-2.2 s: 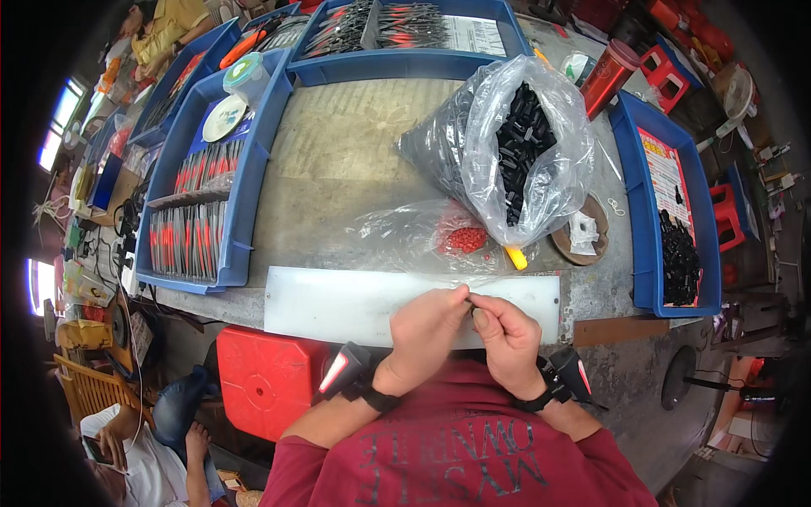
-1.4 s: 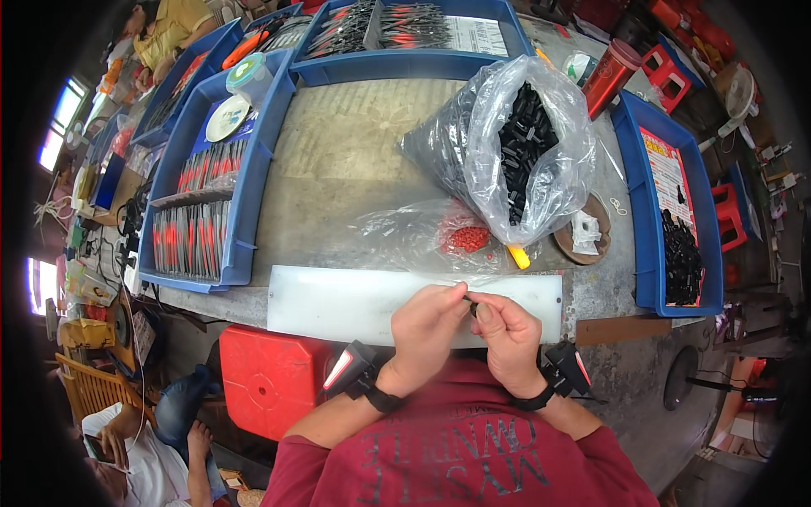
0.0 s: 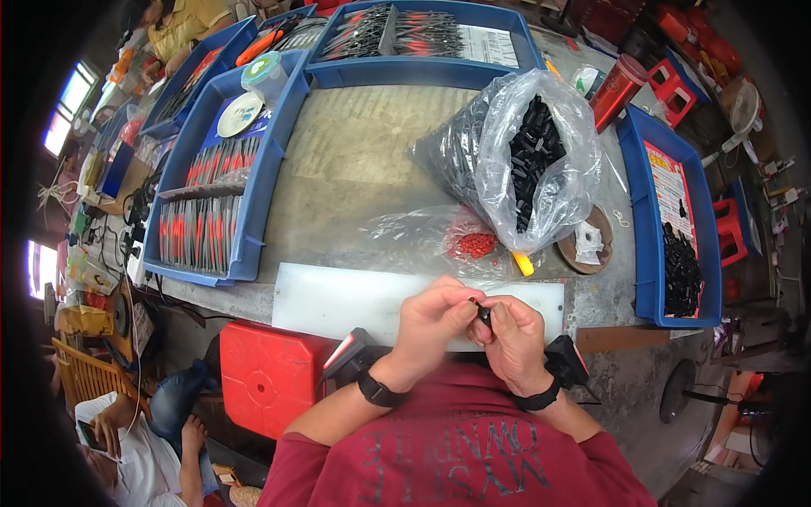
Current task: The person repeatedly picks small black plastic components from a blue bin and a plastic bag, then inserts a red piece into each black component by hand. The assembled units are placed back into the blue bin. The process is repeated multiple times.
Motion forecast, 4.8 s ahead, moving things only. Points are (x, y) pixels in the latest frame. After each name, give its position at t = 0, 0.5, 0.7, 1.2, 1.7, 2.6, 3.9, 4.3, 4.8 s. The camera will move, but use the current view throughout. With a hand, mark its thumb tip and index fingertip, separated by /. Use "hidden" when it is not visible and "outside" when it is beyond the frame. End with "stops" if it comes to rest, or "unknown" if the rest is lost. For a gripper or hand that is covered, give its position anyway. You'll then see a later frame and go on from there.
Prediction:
left hand: (471, 305)/(481, 299) (469, 305)/(477, 300) (464, 302)/(469, 293) (465, 302)/(478, 292) (475, 318)/(485, 317) (468, 305)/(476, 299) (473, 315)/(489, 305) (469, 317)/(478, 317) (472, 313)/(481, 302)
right hand: (498, 308)/(475, 306) (492, 305)/(471, 302) (481, 312)/(470, 298) (484, 314)/(469, 304) (493, 319)/(477, 321) (488, 318)/(479, 306) (501, 314)/(479, 316) (503, 314)/(482, 324) (490, 315)/(478, 305)

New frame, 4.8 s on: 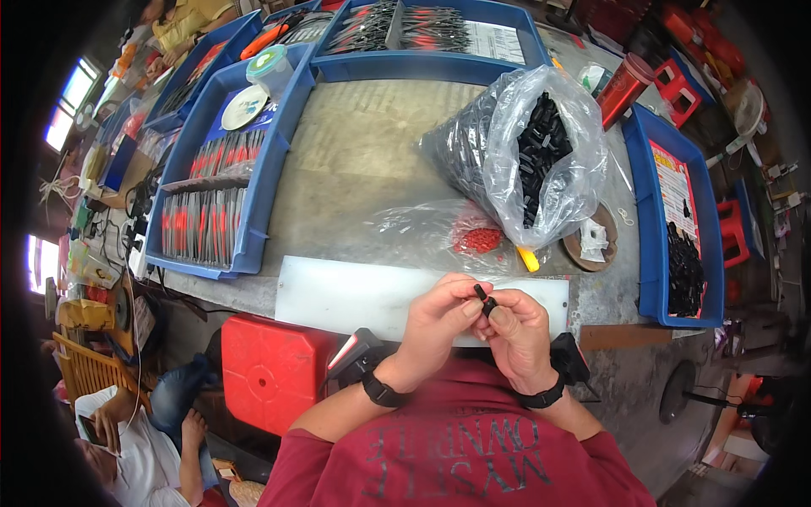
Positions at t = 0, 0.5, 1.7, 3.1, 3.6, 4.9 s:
small black plastic component: (487, 302) (488, 302) (581, 280) hidden hidden hidden
left hand: (478, 308)/(486, 297) (482, 315)/(488, 303) (447, 301)/(451, 280) (457, 244)/(457, 241) (459, 252)/(456, 250) (478, 282)/(477, 278)
right hand: (495, 310)/(484, 300) (482, 320)/(489, 303) (580, 299)/(588, 280) (684, 277)/(686, 272) (673, 249)/(675, 239) (611, 209)/(615, 197)

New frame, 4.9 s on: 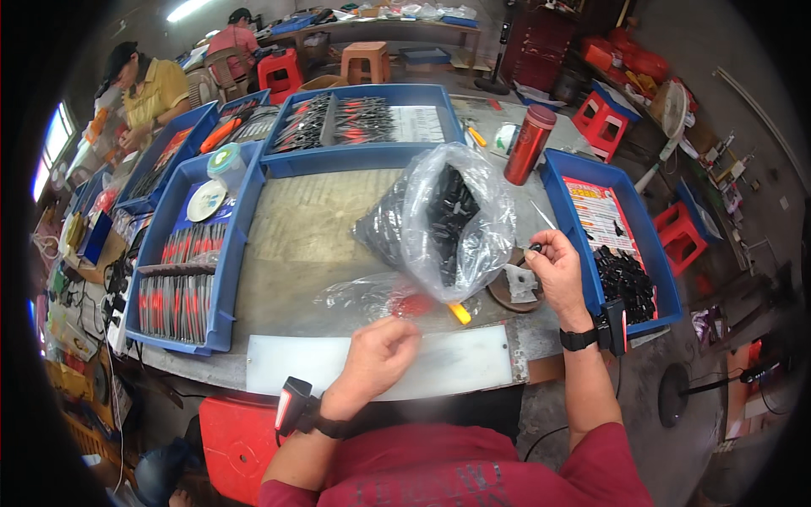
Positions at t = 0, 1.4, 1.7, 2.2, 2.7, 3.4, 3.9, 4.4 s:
small black plastic component: (535, 248) (485, 292) (458, 305) (449, 317) (440, 328) (433, 318) (431, 298) (433, 297)
left hand: (415, 339)/(415, 335) (446, 313)/(451, 309) (436, 316)/(442, 310) (432, 324)/(437, 319) (422, 334)/(427, 332) (416, 321)/(419, 320) (416, 299)/(419, 297) (418, 300)/(424, 294)
right hand: (528, 252)/(530, 240) (485, 294)/(481, 279) (470, 305)/(464, 287) (461, 320)/(454, 307) (452, 330)/(444, 319) (443, 315)/(433, 307) (442, 294)/(432, 290) (445, 293)/(435, 289)

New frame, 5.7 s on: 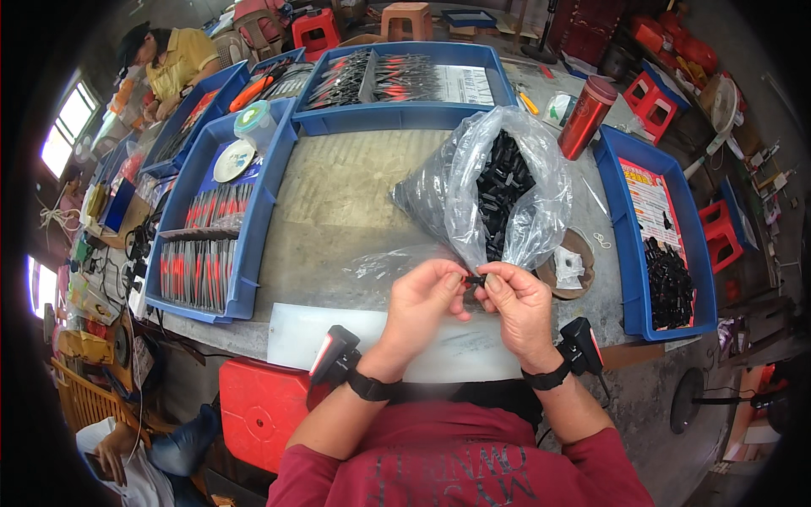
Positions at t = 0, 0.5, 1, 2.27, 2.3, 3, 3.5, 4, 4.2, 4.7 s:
left hand: (456, 275)/(463, 273) (457, 278)/(464, 271) (456, 279)/(467, 270) (451, 290)/(457, 283) (452, 290)/(457, 284) (459, 294)/(462, 287) (458, 283)/(469, 278) stops

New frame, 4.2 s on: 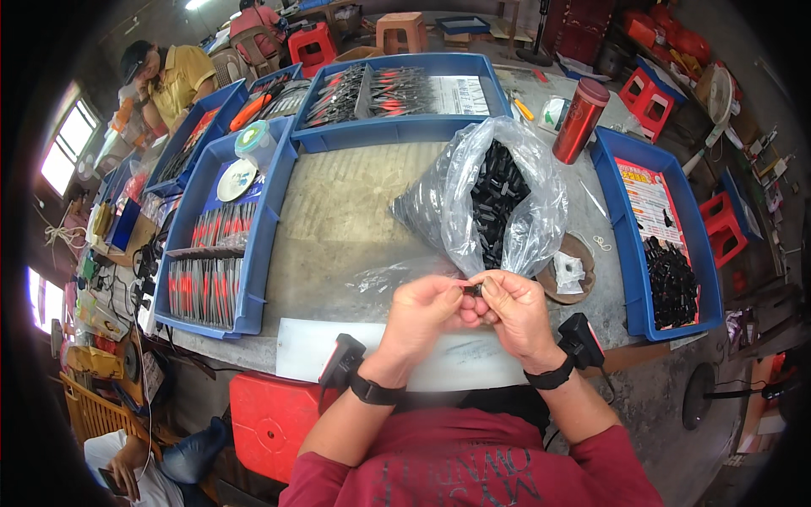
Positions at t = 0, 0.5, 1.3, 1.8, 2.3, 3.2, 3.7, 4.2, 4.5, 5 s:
small black plastic component: (473, 290) (472, 290) (468, 293) (466, 289) (465, 292) (466, 280) (463, 285) (463, 277) (461, 276) (455, 279)
right hand: (486, 285)/(468, 284) (486, 283)/(471, 281) (481, 293)/(463, 288) (482, 291)/(465, 277) (475, 302)/(471, 287) (473, 291)/(474, 276) (464, 301)/(468, 287) (469, 288)/(466, 275) (477, 281)/(470, 272) (472, 281)/(461, 282)

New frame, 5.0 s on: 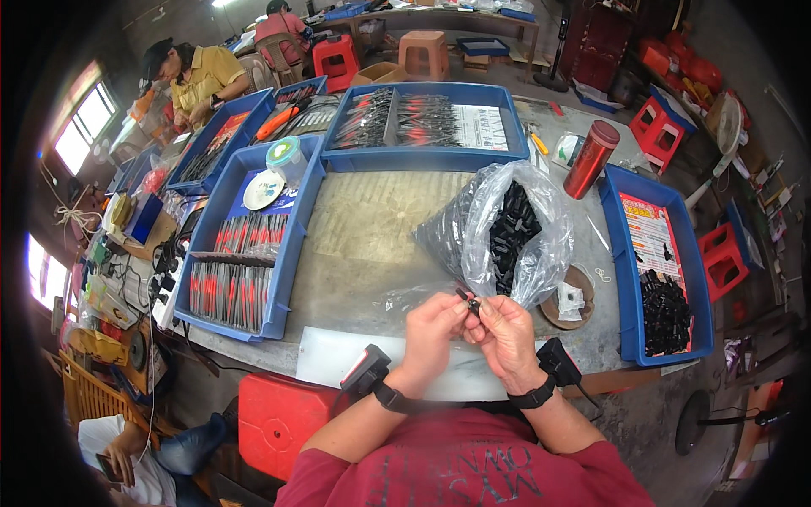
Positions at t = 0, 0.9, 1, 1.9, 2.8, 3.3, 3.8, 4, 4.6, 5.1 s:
small black plastic component: (470, 303) (472, 305) (472, 304) (546, 301) hidden hidden hidden hidden hidden hidden
small black plastic component: hidden hidden hidden hidden hidden (517, 272) (595, 290) (574, 296) (572, 296) (518, 322)
left hand: (461, 308)/(469, 304) (464, 309)/(476, 298) (464, 310)/(476, 299) (469, 327)/(479, 318) (470, 325)/(472, 316) (467, 320)/(469, 316) stops
right hand: (485, 305)/(475, 305) (474, 320)/(479, 305) (474, 320)/(479, 306) (550, 320)/(556, 304) (498, 279)/(498, 268) (516, 280)/(517, 263) (595, 293)/(596, 286) (583, 298)/(584, 294) (578, 292)/(580, 288) (527, 330)/(524, 315)

